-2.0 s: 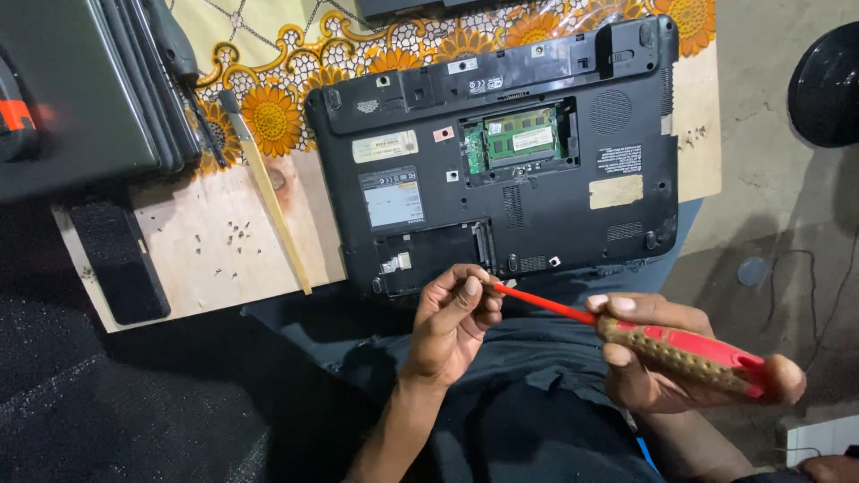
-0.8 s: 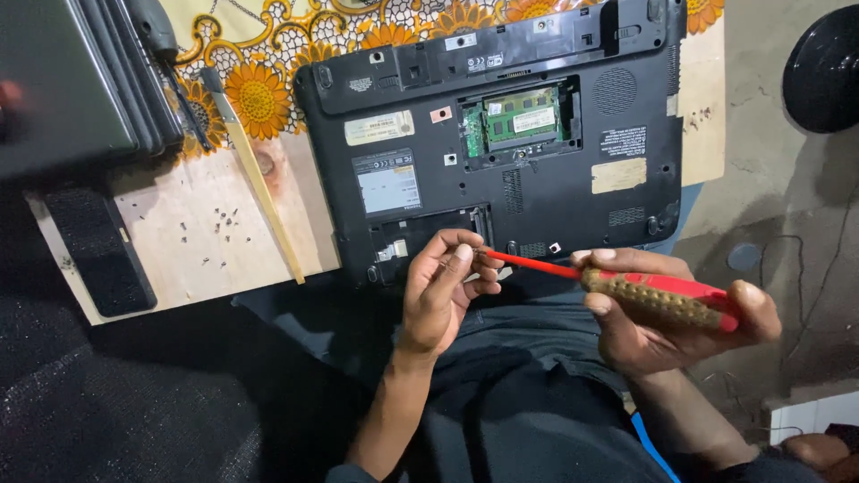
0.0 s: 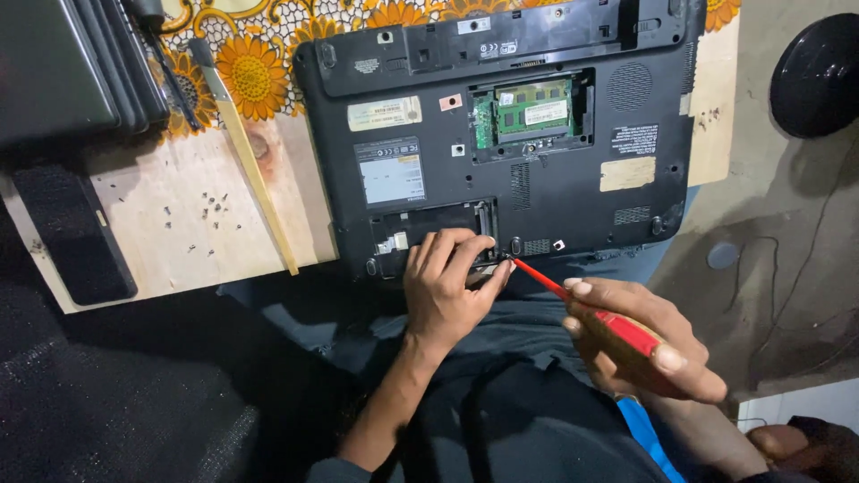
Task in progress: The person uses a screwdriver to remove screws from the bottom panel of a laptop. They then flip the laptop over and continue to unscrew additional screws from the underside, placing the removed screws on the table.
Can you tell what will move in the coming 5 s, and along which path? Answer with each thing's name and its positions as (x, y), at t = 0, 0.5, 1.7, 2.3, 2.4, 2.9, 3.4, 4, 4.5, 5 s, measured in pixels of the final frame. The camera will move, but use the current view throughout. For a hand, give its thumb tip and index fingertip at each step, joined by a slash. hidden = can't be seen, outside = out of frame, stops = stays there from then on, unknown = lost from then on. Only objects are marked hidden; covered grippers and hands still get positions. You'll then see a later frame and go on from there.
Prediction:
red and tan screwdriver: (591, 311) (568, 309) (547, 309) (546, 296) (543, 296) (559, 314) (552, 305) (552, 318) (540, 314) (547, 317)
left hand: (503, 257)/(490, 246) (506, 254)/(488, 244) (505, 259)/(486, 246) (506, 259)/(486, 246) (504, 257)/(486, 245) (513, 309)/(507, 285) (482, 263)/(510, 268) (484, 262)/(506, 269) stops
right hand: (581, 351)/(648, 339) (572, 360)/(612, 350) (596, 371)/(611, 369) (577, 378)/(609, 343) (592, 355)/(610, 357) (568, 367)/(626, 378) (614, 382)/(632, 375) (585, 417)/(614, 380) (575, 383)/(592, 376) (549, 377)/(599, 375)

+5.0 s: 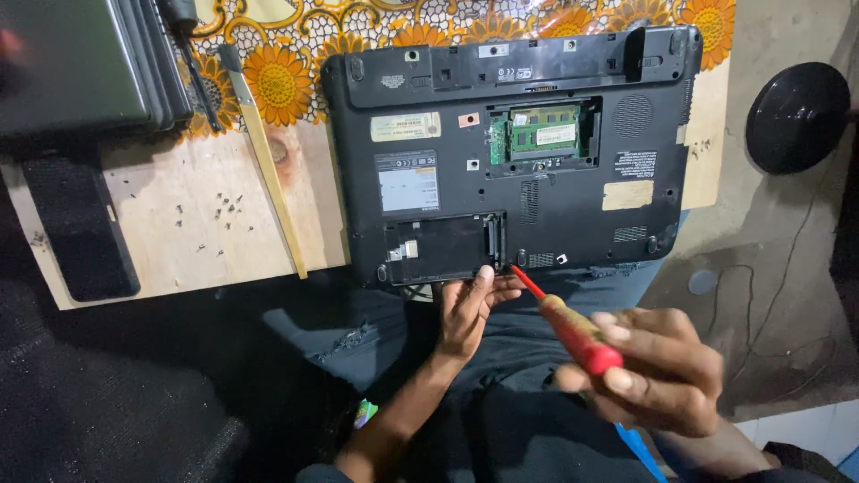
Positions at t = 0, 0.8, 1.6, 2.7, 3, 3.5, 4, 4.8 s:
red and tan screwdriver: (561, 317) (562, 318) (645, 234) (615, 226) (611, 231) (615, 236) (584, 321) (571, 327)
left hand: (487, 269)/(508, 273) (488, 270)/(507, 276) (262, 257)/(262, 241) (204, 223)/(206, 208) (227, 219)/(226, 209) (236, 237)/(241, 233) (497, 301)/(501, 301) (521, 312)/(524, 316)
right hand: (561, 375)/(612, 371) (559, 380)/(605, 382) (702, 237)/(696, 230) (665, 228)/(689, 214) (660, 232)/(687, 216) (664, 242)/(696, 222) (539, 311)/(526, 291) (536, 319)/(544, 332)

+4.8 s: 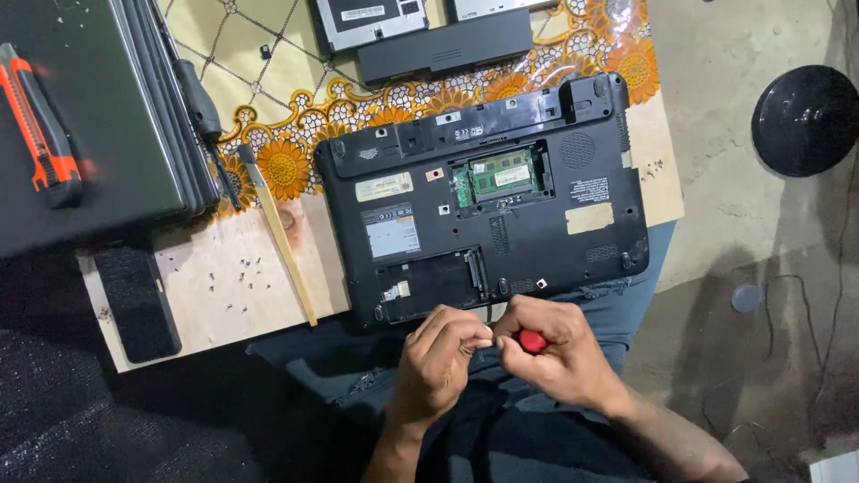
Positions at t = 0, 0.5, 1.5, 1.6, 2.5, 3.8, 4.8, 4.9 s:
red and tan screwdriver: (530, 341) (539, 343) (527, 340) (520, 339) (625, 344) (594, 305) (577, 281) (575, 274)
small dark screw: hidden hidden hidden hidden (482, 338) (468, 308) (459, 277) (458, 271)
left hand: (484, 332)/(486, 334) (490, 348)/(492, 348) (478, 332)/(482, 339) (471, 329)/(476, 331) (475, 333)/(480, 330) (457, 309)/(469, 303) (454, 278)/(459, 274) (453, 274)/(457, 270)
right hand: (499, 337)/(507, 347) (505, 343)/(515, 358) (513, 367)/(504, 332) (527, 368)/(508, 314) (635, 347)/(753, 346) (602, 317)/(697, 287) (586, 294)/(669, 267) (586, 285)/(665, 259)

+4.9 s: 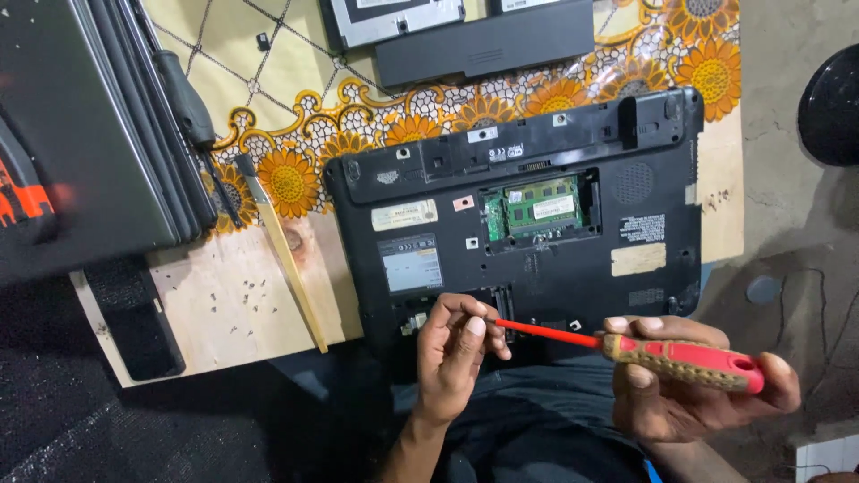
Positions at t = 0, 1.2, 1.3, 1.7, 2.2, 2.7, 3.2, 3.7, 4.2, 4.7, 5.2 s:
red and tan screwdriver: (628, 350) (668, 278) (679, 276) (717, 307) (755, 357) (762, 370) (759, 395) (784, 402) (805, 400) (844, 398) outside
small dark screw: (486, 319) (513, 258) (523, 254) (557, 271) (590, 304) (604, 316) (611, 339) (637, 343) (669, 330) (701, 326) (758, 314)
left hand: (481, 323)/(484, 316) (478, 297)/(475, 303) (491, 304)/(488, 308) (527, 341)/(518, 318) (521, 335)/(514, 313) (530, 342)/(519, 319) (550, 357)/(559, 347) (584, 328)/(588, 327) (598, 317)/(599, 311) (614, 322)/(616, 313) (635, 313)/(639, 301)
right hand: (638, 360)/(750, 363) (690, 292)/(786, 279) (702, 291)/(794, 280) (741, 324)/(830, 326) (769, 372)/outside (781, 385)/outside (772, 405)/outside (793, 416)/outside (802, 414)/outside (848, 412)/outside outside

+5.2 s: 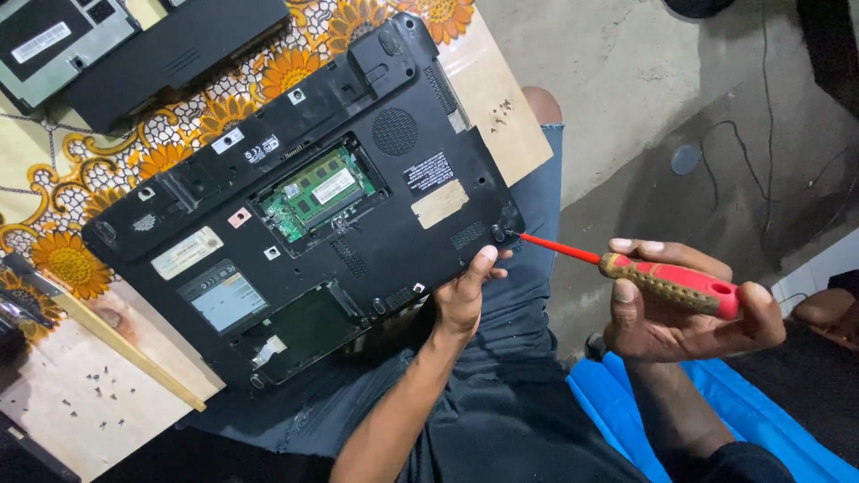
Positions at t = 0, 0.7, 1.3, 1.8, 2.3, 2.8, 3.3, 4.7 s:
red and tan screwdriver: (625, 268) (578, 282) (562, 275) (556, 272) (554, 274) (575, 281) (553, 302) (572, 272)
right hand: (628, 285)/(740, 293) (564, 291)/(665, 318) (602, 304)/(639, 307) (579, 308)/(628, 320) (591, 313)/(627, 324) (604, 299)/(651, 310) (601, 354)/(627, 345) (593, 280)/(649, 310)

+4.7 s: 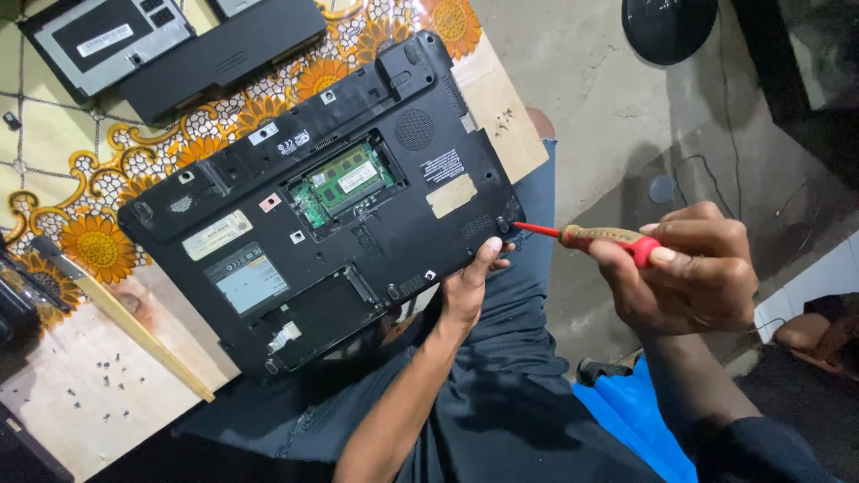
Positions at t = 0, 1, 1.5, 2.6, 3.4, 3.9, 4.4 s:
red and tan screwdriver: (582, 237) (582, 227) (584, 229) (580, 224) (590, 227) (587, 219) (592, 229)
right hand: (602, 243)/(651, 266) (599, 266)/(646, 250) (622, 268)/(652, 251) (591, 253)/(636, 261) (597, 244)/(647, 240) (598, 240)/(642, 240) (606, 270)/(654, 243)

